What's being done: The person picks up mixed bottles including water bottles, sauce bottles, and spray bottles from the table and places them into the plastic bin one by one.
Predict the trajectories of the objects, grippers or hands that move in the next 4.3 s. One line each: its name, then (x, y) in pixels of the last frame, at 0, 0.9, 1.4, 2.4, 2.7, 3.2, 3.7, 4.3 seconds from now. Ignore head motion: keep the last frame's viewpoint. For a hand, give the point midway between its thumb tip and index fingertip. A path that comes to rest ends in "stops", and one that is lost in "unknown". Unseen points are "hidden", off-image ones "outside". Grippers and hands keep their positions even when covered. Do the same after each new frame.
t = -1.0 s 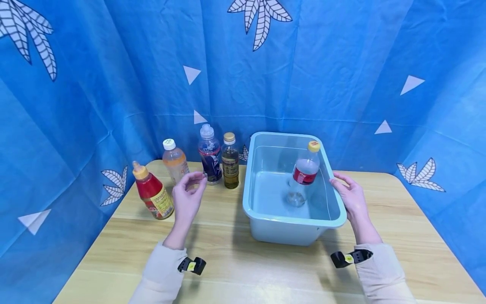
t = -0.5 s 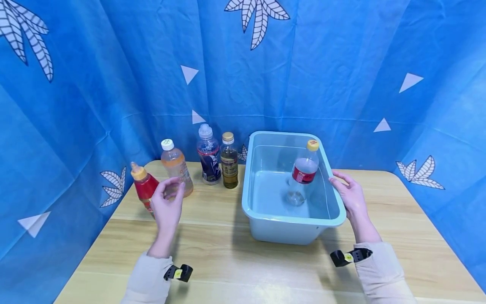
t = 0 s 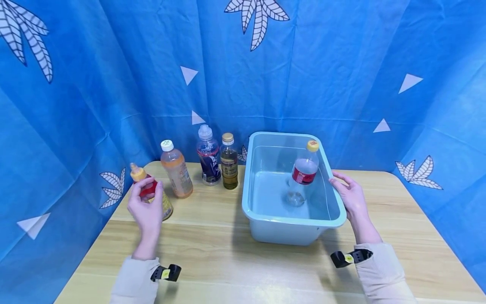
red ketchup squeeze bottle: (150, 191) (150, 191) (153, 194) (154, 195) (153, 195) (157, 195) (167, 193) (180, 188)
left hand: (152, 181) (131, 172) (132, 172) (134, 171) (133, 170) (138, 168) (149, 165) (165, 159)

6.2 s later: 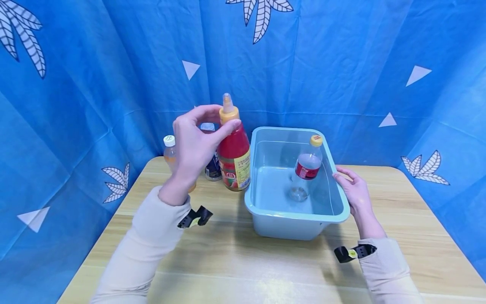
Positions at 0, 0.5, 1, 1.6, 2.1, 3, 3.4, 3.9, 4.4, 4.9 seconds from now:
red ketchup squeeze bottle: (234, 150) (253, 152) (267, 157) (280, 171) (289, 180) (304, 190) (311, 193) (314, 196) stops
left hand: (228, 113) (248, 116) (265, 121) (280, 138) (291, 151) (310, 166) (316, 173) (319, 178) stops

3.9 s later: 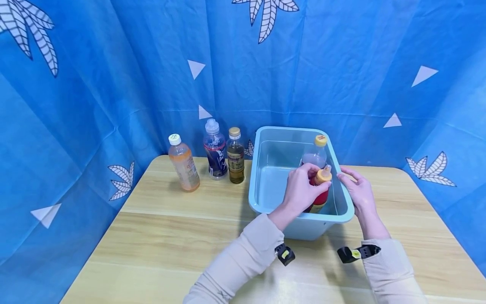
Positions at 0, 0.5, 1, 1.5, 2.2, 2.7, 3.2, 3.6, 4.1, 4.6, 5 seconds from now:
left hand: (324, 177) (324, 179) (324, 181) (323, 181) (322, 179) (318, 178) (309, 177) (301, 174) (282, 161) (257, 151) (241, 146)

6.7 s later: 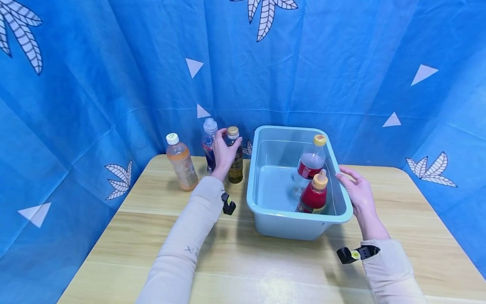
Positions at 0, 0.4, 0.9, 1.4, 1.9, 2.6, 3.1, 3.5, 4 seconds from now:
oil bottle with gold cap: (236, 157) (236, 157) (235, 156) (234, 156) (232, 148) (231, 137) (232, 125) (235, 119) (248, 109)
left hand: (230, 133) (230, 131) (231, 131) (230, 130) (230, 122) (232, 107) (237, 92) (243, 82) (256, 70)

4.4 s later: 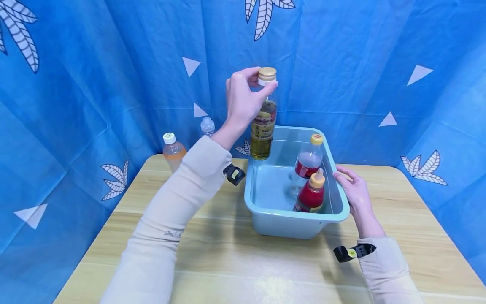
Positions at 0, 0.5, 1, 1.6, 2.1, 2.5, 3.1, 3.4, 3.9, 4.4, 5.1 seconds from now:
oil bottle with gold cap: (264, 117) (268, 123) (274, 131) (274, 139) (273, 146) (272, 149) stops
left hand: (269, 74) (270, 84) (276, 96) (275, 110) (275, 119) (275, 123) (277, 125) (276, 126) (277, 127) (275, 124) (270, 114)

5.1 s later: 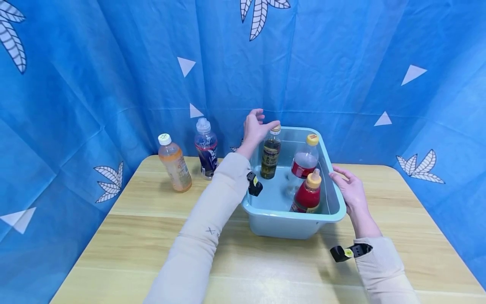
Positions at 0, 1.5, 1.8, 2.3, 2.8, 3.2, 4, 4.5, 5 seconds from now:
left hand: (267, 114) (227, 123) (214, 128) (199, 130) (196, 127) (198, 125) (201, 125) (201, 125) (202, 119)

